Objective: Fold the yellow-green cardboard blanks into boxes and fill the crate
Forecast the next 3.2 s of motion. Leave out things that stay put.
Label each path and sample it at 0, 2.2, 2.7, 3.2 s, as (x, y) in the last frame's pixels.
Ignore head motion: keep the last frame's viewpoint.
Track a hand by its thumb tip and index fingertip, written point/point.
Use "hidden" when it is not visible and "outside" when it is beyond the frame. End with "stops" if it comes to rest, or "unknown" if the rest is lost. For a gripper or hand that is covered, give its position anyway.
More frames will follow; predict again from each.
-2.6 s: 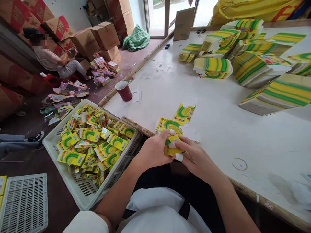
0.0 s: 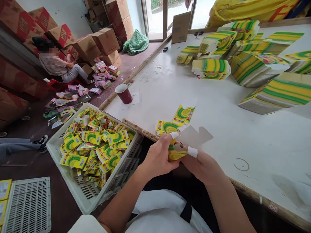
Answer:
left hand: (179, 158)/(177, 135) (146, 74)/(139, 75) (149, 26)/(143, 27) (179, 78)/(174, 73)

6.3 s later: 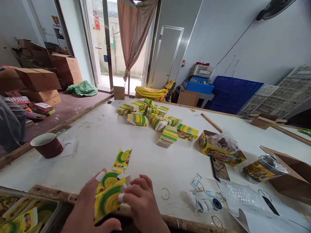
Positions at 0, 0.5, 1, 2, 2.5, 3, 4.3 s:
yellow-green cardboard box blank: (111, 199) (126, 213) (119, 202) outside outside stops
yellow-green cardboard box blank: (109, 181) (109, 181) (109, 181) (110, 184) (101, 194) (107, 195) (116, 211)
left hand: (110, 207)/(103, 177) (126, 217)/(129, 192) (118, 208)/(116, 186) outside/(38, 204) (81, 204)/(94, 183) (87, 203)/(102, 186) (114, 227)/(113, 199)

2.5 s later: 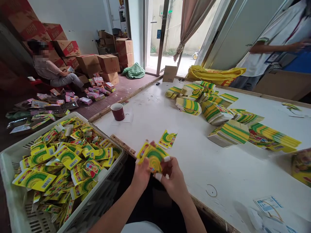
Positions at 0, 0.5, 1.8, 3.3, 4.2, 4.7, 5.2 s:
yellow-green cardboard box blank: (153, 157) (157, 160) (164, 174) (133, 154) (91, 144) stops
yellow-green cardboard box blank: hidden (158, 151) (158, 151) (158, 151) (154, 154) (136, 163) (145, 165)
left hand: (146, 156)/(150, 146) (150, 158)/(156, 151) (161, 184)/(163, 165) (108, 142)/(122, 143) (129, 150)/(133, 149) (137, 153)/(148, 153) (145, 153)/(151, 152)
right hand: (157, 171)/(163, 163) (159, 170)/(161, 163) (165, 172)/(162, 154) (159, 169)/(167, 154) (165, 164)/(164, 156) (150, 179)/(154, 166) (164, 171)/(165, 169)

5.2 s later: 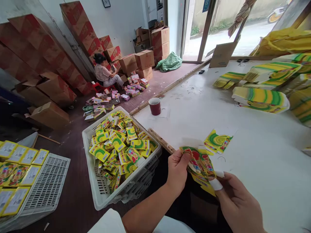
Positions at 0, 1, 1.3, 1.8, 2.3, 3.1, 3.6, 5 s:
yellow-green cardboard box blank: (200, 166) (213, 179) (217, 176) (208, 174) (132, 138) hidden hidden hidden
yellow-green cardboard box blank: hidden (200, 151) (200, 151) (200, 151) (198, 153) (188, 159) (206, 162) (204, 171)
left hand: (192, 151)/(197, 152) (214, 193)/(215, 177) (205, 184)/(208, 166) (208, 189)/(204, 166) (134, 139)/(147, 135) (189, 150)/(193, 152) (192, 155)/(193, 147) (202, 183)/(199, 164)
right hand: (216, 178)/(217, 176) (205, 181)/(204, 160) (230, 178)/(240, 161) (217, 183)/(206, 177) (213, 167)/(213, 157) (190, 183)/(199, 165) (231, 179)/(224, 177) (212, 181)/(205, 172)

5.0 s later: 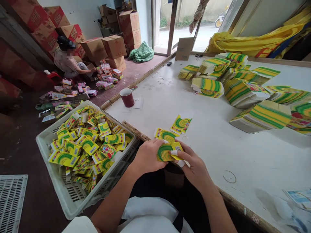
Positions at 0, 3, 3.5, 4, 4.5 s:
yellow-green cardboard box blank: (166, 135) hidden hidden (170, 158) (168, 151)

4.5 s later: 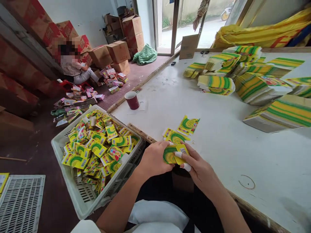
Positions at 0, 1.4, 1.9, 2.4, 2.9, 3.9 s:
yellow-green cardboard box blank: (176, 137) (161, 149) (175, 145) (182, 158) (174, 157) (107, 125)
left hand: (174, 164)/(173, 147) (151, 138)/(162, 141) (167, 142)/(164, 135) (184, 170)/(180, 148) (179, 163)/(177, 147) (112, 131)/(127, 129)
right hand: (183, 161)/(175, 153) (165, 165)/(169, 148) (189, 154)/(183, 152) (187, 154)/(192, 138) (180, 160)/(173, 146) (187, 150)/(187, 139)

